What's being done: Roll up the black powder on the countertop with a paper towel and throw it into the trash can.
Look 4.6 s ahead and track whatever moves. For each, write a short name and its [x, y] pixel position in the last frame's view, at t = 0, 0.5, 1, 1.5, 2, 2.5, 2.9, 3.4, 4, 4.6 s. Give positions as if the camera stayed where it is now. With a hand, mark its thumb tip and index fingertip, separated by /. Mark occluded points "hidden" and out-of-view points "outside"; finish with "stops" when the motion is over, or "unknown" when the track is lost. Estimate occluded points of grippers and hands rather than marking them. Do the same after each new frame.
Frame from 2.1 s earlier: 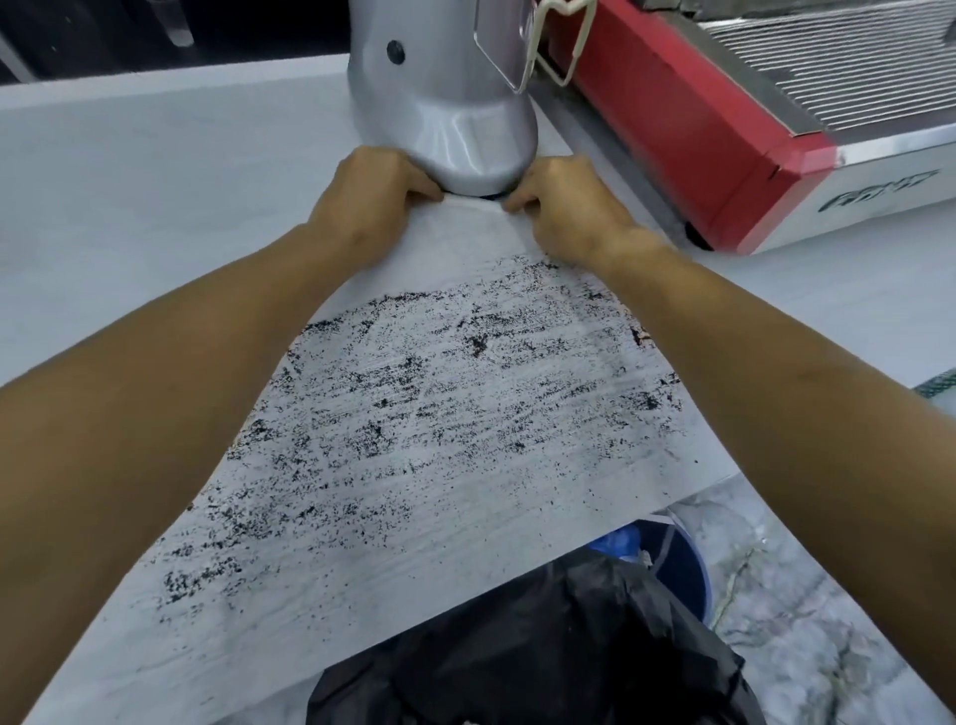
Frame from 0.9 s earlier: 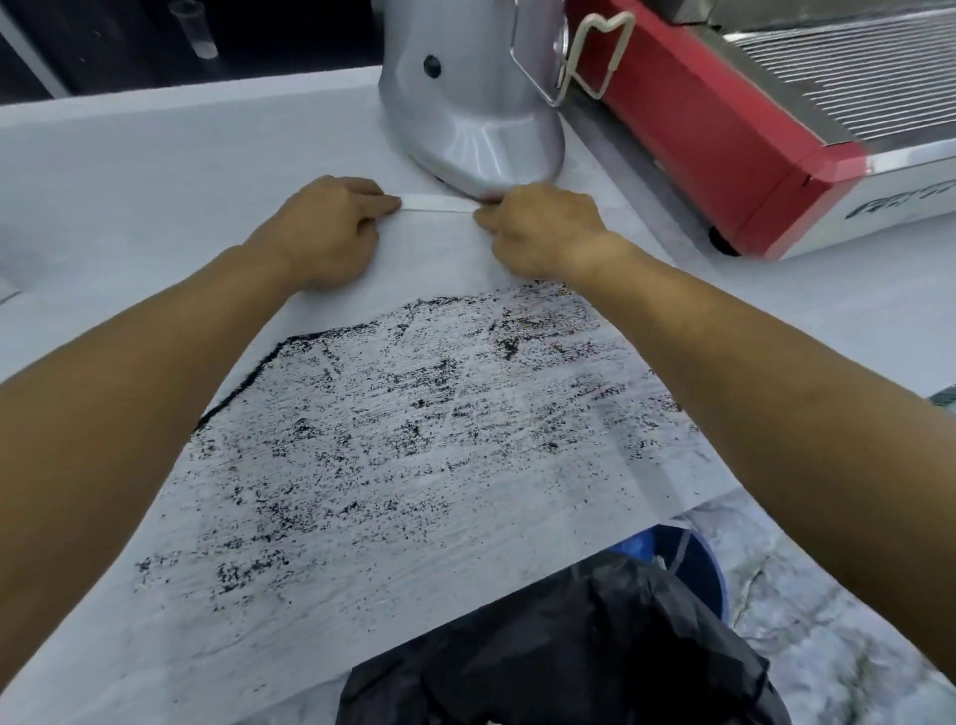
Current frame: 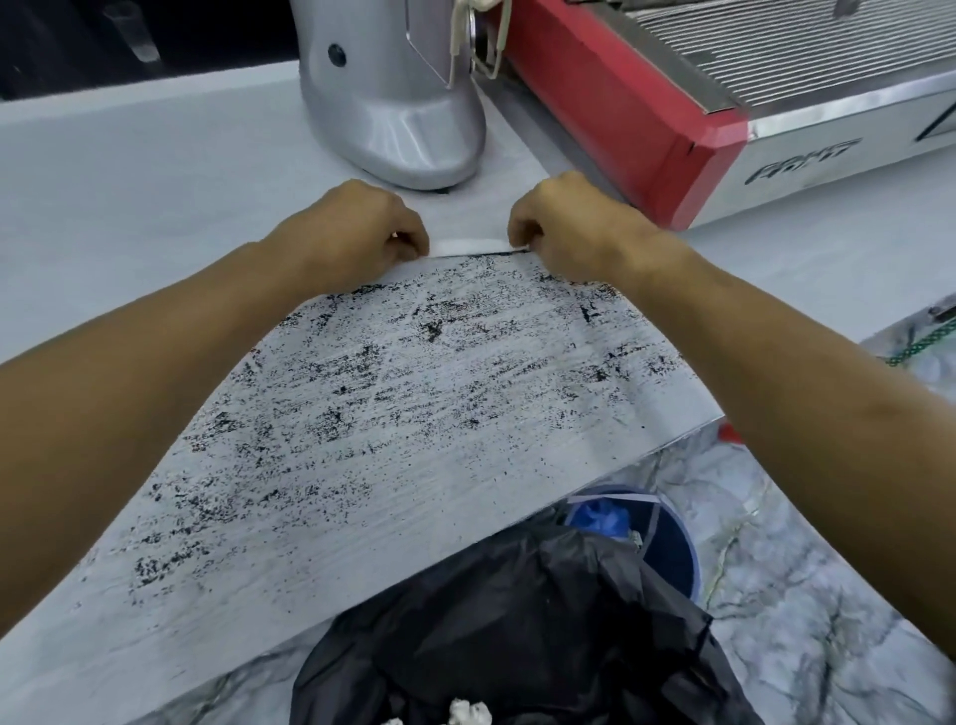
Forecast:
white paper towel: [469, 247] [487, 251] [616, 242] [631, 222] [600, 253] [613, 261] [685, 286] [700, 285] [674, 307] [559, 323]
black powder: [381, 389] [381, 389] [381, 389] [381, 389] [381, 389] [381, 389] [381, 389] [381, 389] [381, 389] [354, 404]
left hand: [404, 246]/[423, 244] [423, 254]/[456, 242] [553, 200]/[589, 205] [557, 190]/[603, 190] [544, 228]/[566, 230] [554, 242]/[583, 243] [619, 247]/[657, 246] [628, 258]/[669, 258] [659, 290]/[658, 288] [523, 294]/[541, 303]
right hand: [552, 236]/[515, 243] [562, 256]/[526, 254] [686, 280]/[657, 259] [701, 259]/[665, 253] [663, 270]/[640, 260] [682, 279]/[652, 271] [766, 306]/[732, 302] [778, 306]/[741, 298] [729, 355]/[698, 327] [607, 375]/[580, 358]

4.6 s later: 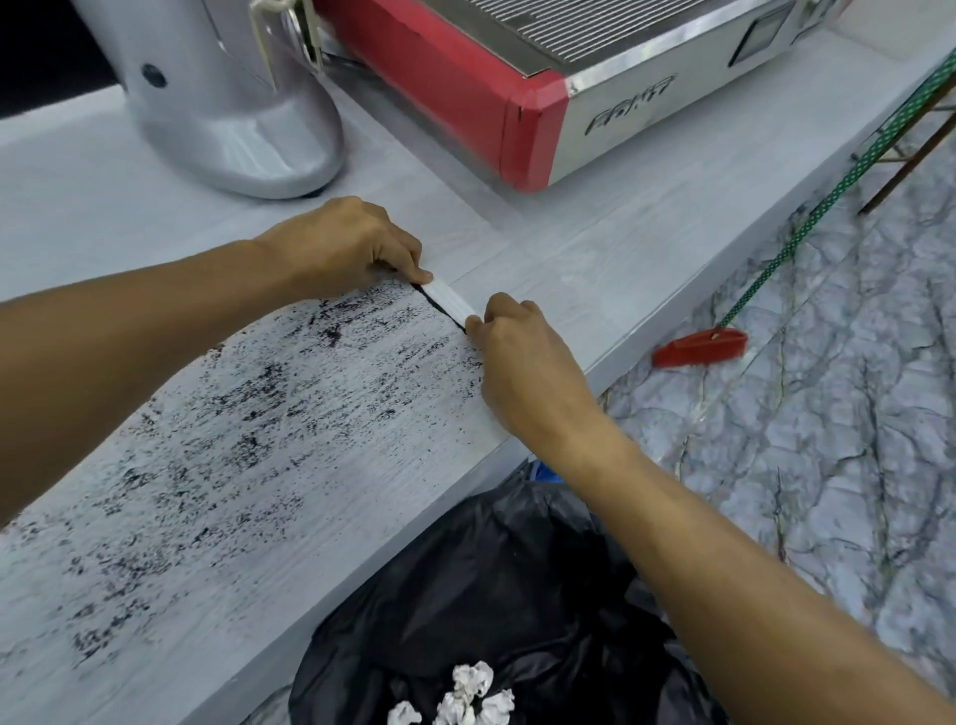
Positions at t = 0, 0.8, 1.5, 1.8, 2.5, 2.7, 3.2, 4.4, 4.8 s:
white paper towel: [450, 300] [540, 269] [448, 334] [511, 246] [385, 229] [344, 228] [322, 284] [367, 376] [376, 390]
black powder: [269, 426] [328, 411] [265, 420] [270, 417] [270, 417] [270, 417] [268, 417] [302, 444] [309, 448]
left hand: [409, 281]/[429, 286] [477, 228]/[515, 240] [396, 279]/[432, 302] [455, 219]/[486, 221] [309, 216]/[344, 207] [270, 239]/[301, 221] [230, 311]/[278, 290] [265, 414]/[313, 381] [275, 428]/[325, 399]
right hand: [502, 338]/[477, 328] [602, 306]/[567, 272] [516, 367]/[477, 332] [568, 276]/[553, 255] [451, 239]/[425, 222] [406, 228]/[396, 213] [389, 270]/[357, 271] [442, 360]/[403, 360] [455, 375]/[411, 373]

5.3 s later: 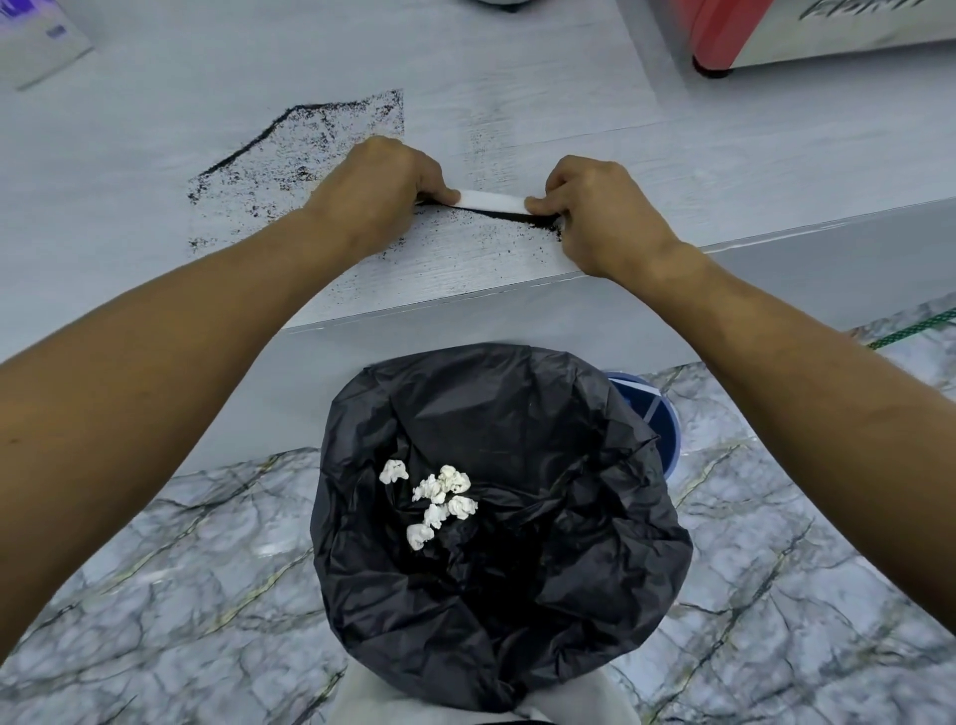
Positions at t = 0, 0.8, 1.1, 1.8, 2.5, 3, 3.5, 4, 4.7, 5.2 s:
white paper towel: [491, 202] [485, 232] [483, 243] [474, 400] [501, 419] [436, 114] [318, 53] [316, 59] [317, 78] [303, 103]
black powder: [433, 212] [308, 186] [302, 186] [314, 192] [314, 192] [314, 192] [314, 192] [314, 192] [314, 192] [324, 194]
left hand: [406, 199]/[452, 195] [402, 231]/[444, 225] [395, 241]/[438, 237] [409, 402]/[437, 396] [411, 441]/[457, 420] [351, 110]/[372, 94] [245, 55]/[274, 60] [245, 63]/[275, 61] [257, 79]/[281, 74] [254, 110]/[275, 102]
right hand: [563, 214]/[528, 200] [560, 242]/[525, 224] [561, 251]/[523, 236] [540, 406]/[512, 392] [573, 418]/[540, 410] [528, 106]/[493, 111] [412, 36]/[391, 64] [371, 45]/[350, 45] [377, 56]/[339, 66] [356, 76]/[323, 91]

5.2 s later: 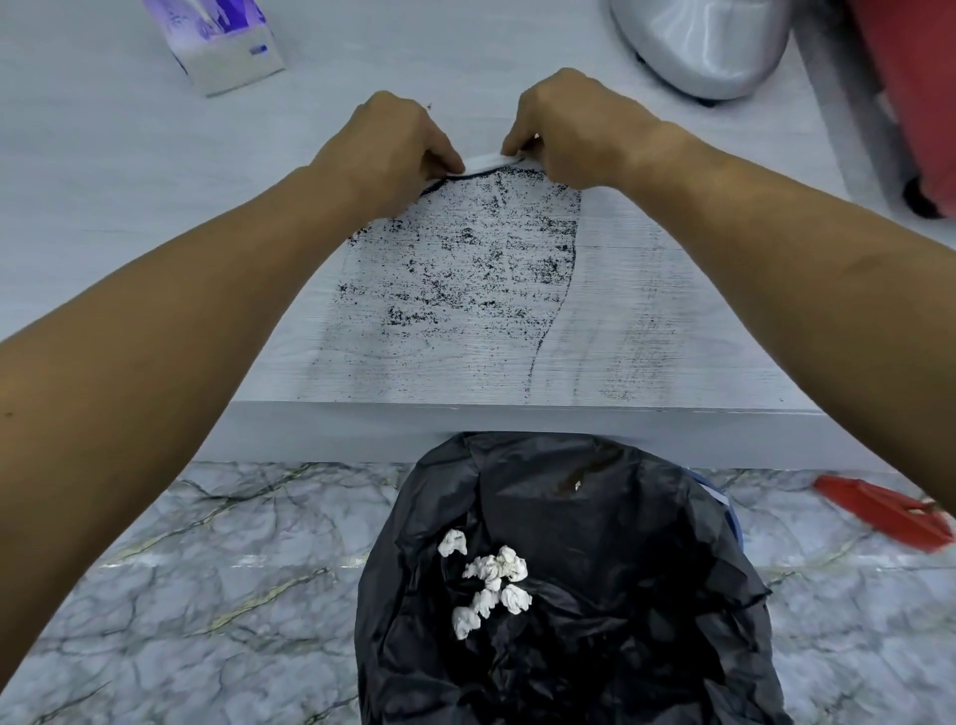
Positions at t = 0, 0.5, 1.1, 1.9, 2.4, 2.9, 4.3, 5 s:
white paper towel: [484, 163] [519, 211] [388, 96] [460, 257] [561, 287] [577, 145] [268, 249] [462, 304]
black powder: [475, 254] [479, 275] [478, 285] [510, 281] [564, 293] [554, 305] stops
left hand: [435, 162]/[455, 156] [469, 208]/[493, 206] [335, 92]/[357, 95] [421, 302]/[446, 277] [508, 322]/[543, 310] [514, 126]/[539, 131] [206, 270]/[232, 265] [414, 359]/[442, 315]
right hand: [548, 147]/[506, 154] [571, 176]/[539, 191] [447, 76]/[416, 88] [468, 231]/[479, 237] [594, 240]/[571, 261] [659, 126]/[613, 140] [331, 193]/[304, 224] [474, 265]/[485, 270]

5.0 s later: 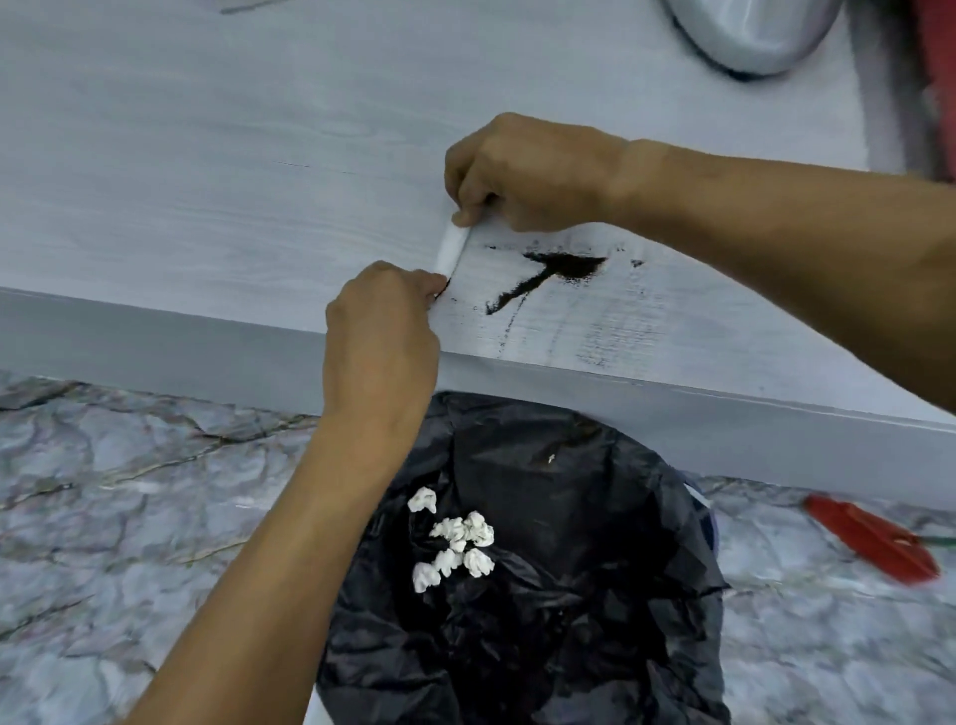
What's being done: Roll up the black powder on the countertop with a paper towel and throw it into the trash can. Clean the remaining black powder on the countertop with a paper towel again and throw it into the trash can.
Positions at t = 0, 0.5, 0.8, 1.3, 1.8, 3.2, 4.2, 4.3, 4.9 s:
white paper towel: [451, 250] [573, 258] [611, 258] [621, 292] [617, 307] hidden hidden hidden hidden
purple tissue pack: [246, 4] [246, 4] [246, 4] [246, 4] [246, 4] [246, 4] outside outside outside
black powder: [550, 271] [583, 274] [616, 277] [626, 308] [626, 320] [607, 331] stops
left hand: [394, 298]/[429, 258] [523, 300]/[561, 267] [555, 301]/[596, 269] [552, 322]/[601, 294] [548, 335]/[595, 308] [504, 550]/[514, 518] outside outside outside
right hand: [468, 211]/[480, 220] [606, 232]/[607, 240] [652, 235]/[651, 244] [692, 290]/[660, 289] [700, 319]/[660, 315] [563, 521]/[554, 506] outside outside outside

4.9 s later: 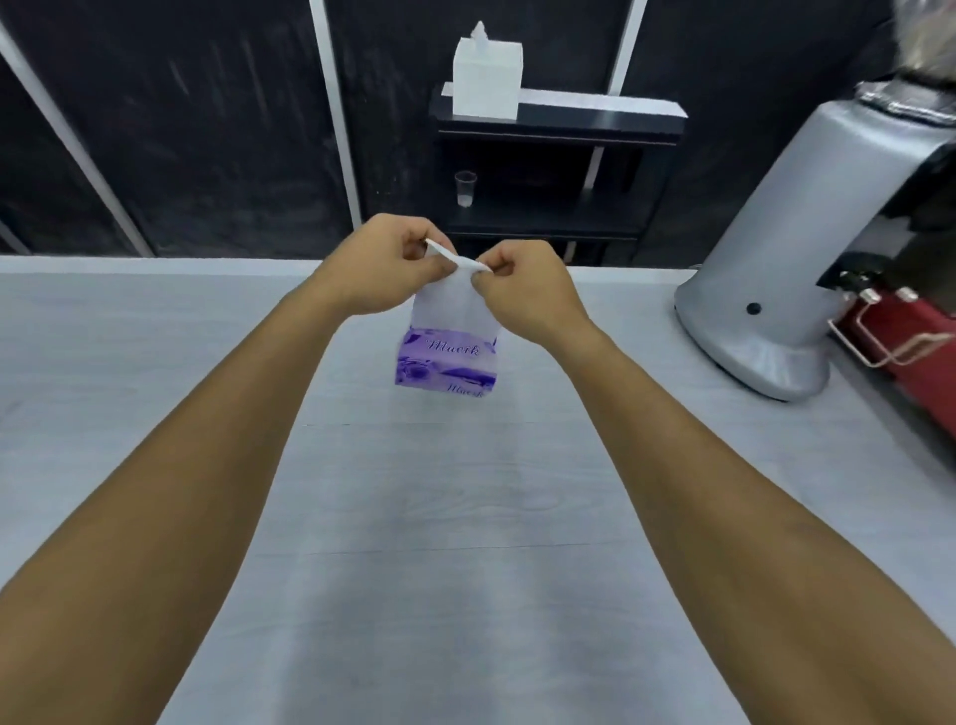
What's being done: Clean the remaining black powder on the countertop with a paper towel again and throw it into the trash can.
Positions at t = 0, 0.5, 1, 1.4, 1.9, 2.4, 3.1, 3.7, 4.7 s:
white paper towel: [454, 292] [458, 225] [690, 337] [673, 433] [602, 467] [539, 471] [576, 478] [577, 499] [537, 363]
purple tissue pack: [447, 362] [451, 399] stops
left hand: [455, 261]/[456, 263] [472, 217]/[462, 214] [655, 296]/[645, 288] [670, 400]/[658, 387] [599, 440]/[616, 434] [526, 436]/[539, 426] [519, 447]/[527, 434] [553, 497]/[543, 472] [497, 369]/[503, 353]
right hand: [480, 271]/[471, 277] [516, 200]/[503, 188] [761, 364]/[745, 341] [731, 435]/[729, 393] [646, 470]/[630, 393] [615, 447]/[596, 408] [625, 438]/[614, 430] [599, 496]/[600, 484] [570, 360]/[551, 362]

